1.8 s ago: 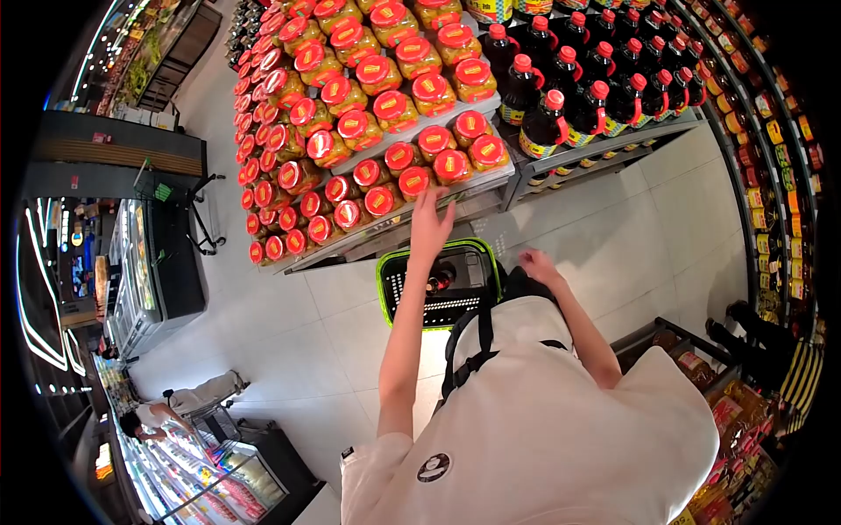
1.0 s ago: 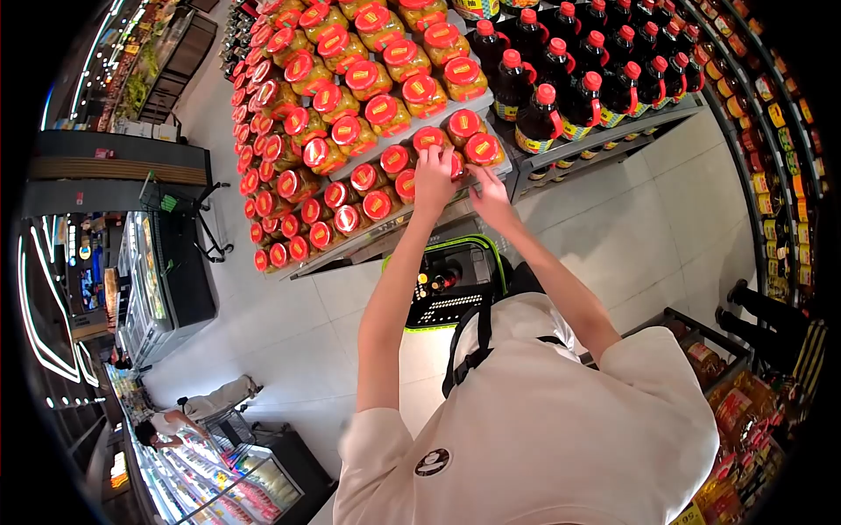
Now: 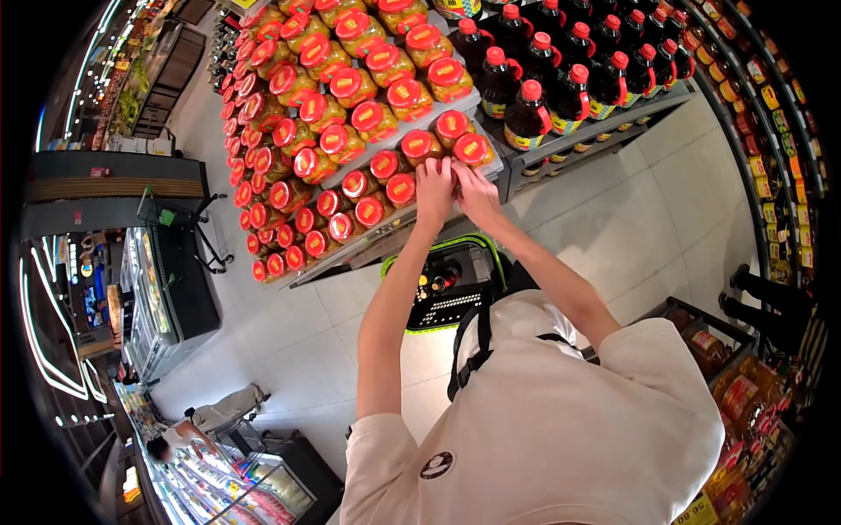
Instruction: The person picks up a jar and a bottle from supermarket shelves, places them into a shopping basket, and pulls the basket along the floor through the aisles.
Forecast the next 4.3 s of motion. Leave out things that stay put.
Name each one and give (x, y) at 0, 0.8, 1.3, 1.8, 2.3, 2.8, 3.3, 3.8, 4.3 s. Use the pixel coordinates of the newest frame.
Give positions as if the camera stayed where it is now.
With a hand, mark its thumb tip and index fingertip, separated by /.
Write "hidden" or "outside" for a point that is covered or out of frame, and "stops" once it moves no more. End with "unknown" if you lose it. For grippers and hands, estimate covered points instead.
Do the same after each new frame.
glass jar of pickles with red lid: (451, 175) (452, 201) (462, 283) (452, 310) (446, 339) (447, 347) (447, 352) (450, 346) (447, 338)
left hand: (446, 184)/(447, 161) (452, 227)/(435, 187) (461, 299)/(452, 255) (425, 294)/(434, 277) (418, 318)/(421, 306) (412, 331)/(420, 316) (425, 340)/(426, 317) (427, 334)/(433, 311) (421, 327)/(419, 313)
right hand: (463, 190)/(456, 166) (460, 227)/(452, 183) (471, 265)/(444, 274) (453, 289)/(436, 302) (431, 342)/(427, 328) (441, 336)/(434, 321) (442, 368)/(434, 338) (440, 362)/(437, 328) (435, 347)/(433, 329)

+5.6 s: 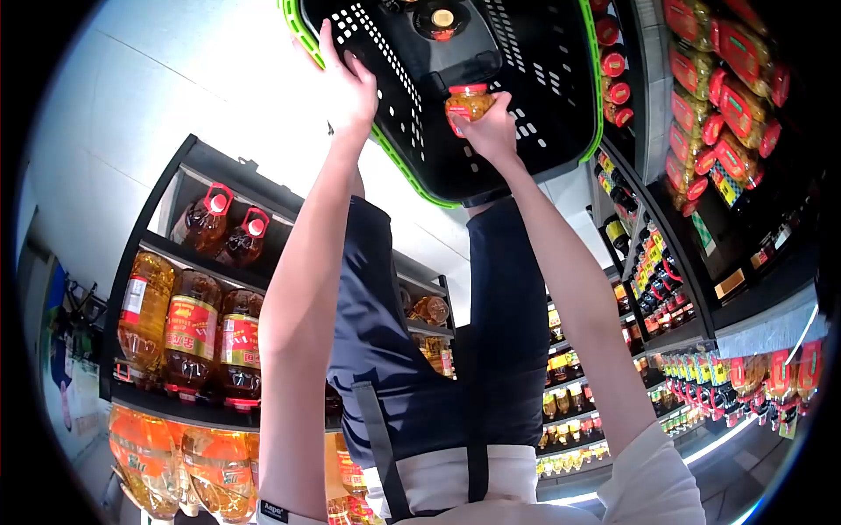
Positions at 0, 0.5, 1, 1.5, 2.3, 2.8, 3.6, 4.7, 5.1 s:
glass jar of pickles with red lid: (469, 109) (420, 77) (417, 63) (413, 59) (395, 50) (398, 49) (403, 48) hidden hidden
left hand: (352, 57)/(330, 24) (353, 61)/(344, 40) (351, 66)/(348, 49) (355, 62)/(346, 46) (353, 63)/(350, 45) stops
right hand: (457, 116)/(494, 100) (419, 91)/(438, 68) (416, 79)/(431, 59) (420, 78)/(425, 50) (400, 56)/(399, 42) (391, 41)/(389, 30) (407, 63)/(399, 47) (408, 46)/(412, 53) (396, 60)/(408, 50)

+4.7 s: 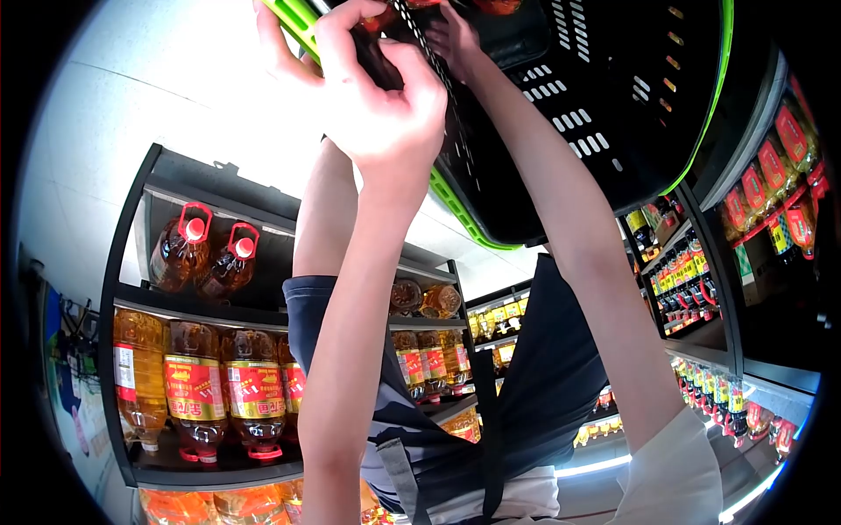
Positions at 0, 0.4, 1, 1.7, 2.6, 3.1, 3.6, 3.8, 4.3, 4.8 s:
black shopping basket with green handle: (528, 72) (536, 80) (589, 108) (603, 70) (591, 85) (702, 176) hidden hidden outside outside
left hand: (400, 48)/(396, 8) (409, 47)/(403, 8) (394, 34)/outside outside/(338, 7) (339, 64)/(341, 54) (439, 342)/(441, 257) outside outside (561, 524)/(553, 516) (512, 512)/(503, 506)
right hand: (441, 12)/(441, 21) (423, 30)/(437, 17) (510, 138)/(502, 130) (542, 228)/(532, 220) (562, 235)/(557, 231) (565, 277)/(559, 272) (690, 468)/(709, 466) (707, 496)/(724, 508) (651, 501)/(662, 515) (601, 489)/(609, 492)

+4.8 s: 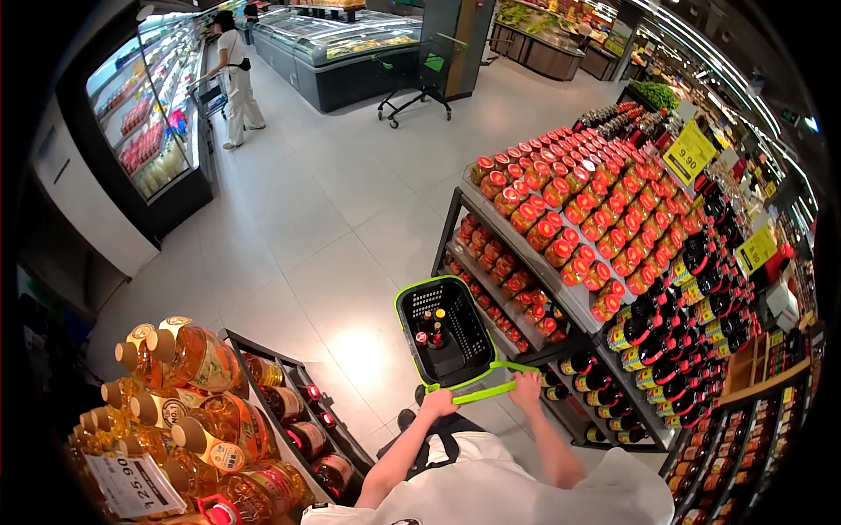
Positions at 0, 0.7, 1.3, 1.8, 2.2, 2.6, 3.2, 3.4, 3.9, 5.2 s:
black shopping basket with green handle: (445, 331) (434, 317) (413, 303) (383, 282) (385, 262) (407, 254) (403, 253) (393, 245) (383, 231) (396, 227)
left hand: (456, 407)/(447, 401) (394, 356)/(394, 350) (401, 338)/(404, 331) (361, 309)/(364, 304) (360, 278)/(362, 274) (366, 256)/(373, 255) (354, 248)/(359, 251) (347, 237)/(351, 240) (339, 215)/(342, 215) (364, 196)/(365, 198)
right hand: (513, 387)/(514, 380) (464, 385)/(463, 380) (466, 383)/(469, 385) (415, 369)/(420, 372) (394, 350)/(398, 354) (384, 332)/(389, 337) (345, 315)/(349, 319) (324, 296)/(328, 302) (303, 262)/(308, 267) (315, 231)/(319, 237)

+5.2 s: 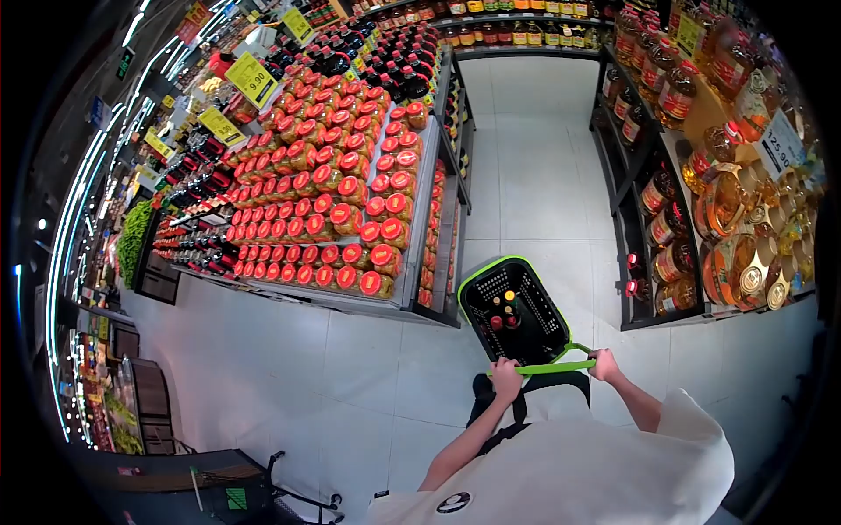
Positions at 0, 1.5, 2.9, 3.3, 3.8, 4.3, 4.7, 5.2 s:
black shopping basket with green handle: (513, 312) (464, 323) (489, 243) (502, 225) (508, 211) (499, 186) (493, 167) (496, 133)
left hand: (517, 372)/(519, 368) (457, 373)/(460, 371) (440, 349)/(444, 346) (463, 340)/(466, 337) (478, 334)/(480, 328) (475, 295)/(476, 292) (476, 264)/(477, 261) (474, 203)/(475, 202)
right hand: (592, 368)/(590, 362) (524, 403)/(528, 396) (514, 362)/(516, 359) (530, 345)/(530, 342) (533, 338)/(534, 335) (532, 307)/(532, 304) (532, 276)/(530, 274) (529, 215)/(526, 214)

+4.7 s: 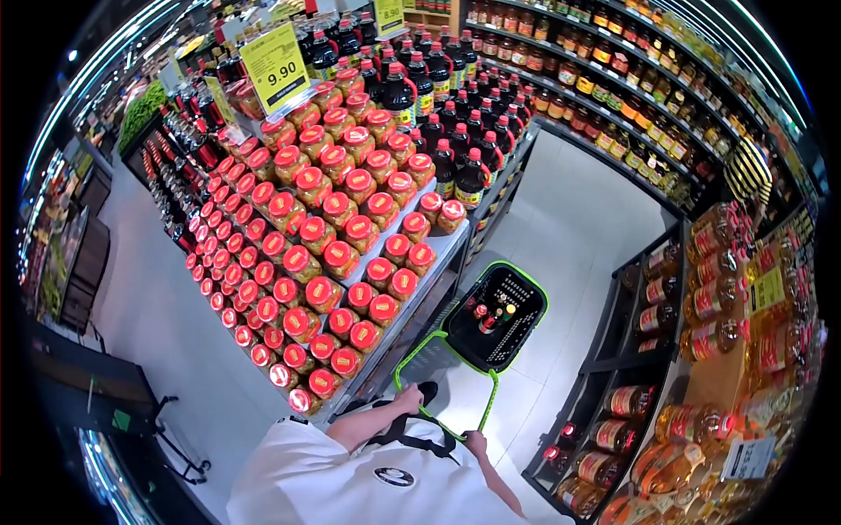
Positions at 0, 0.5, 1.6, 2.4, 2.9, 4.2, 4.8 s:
black shopping basket with green handle: (495, 316) (523, 283) (572, 219) (565, 196) (573, 191) (567, 171) (563, 165)
left hand: (416, 411)/(420, 408) (450, 355)/(451, 354) (531, 269)/(533, 265) (539, 223)/(542, 220) (551, 207)/(553, 205) (558, 185)/(562, 182) (545, 176)/(551, 177)
right hand: (461, 442)/(461, 438) (495, 396)/(493, 391) (581, 305)/(577, 302) (596, 260)/(594, 258) (607, 240)/(603, 237) (609, 216)/(608, 215) (609, 211)/(599, 208)

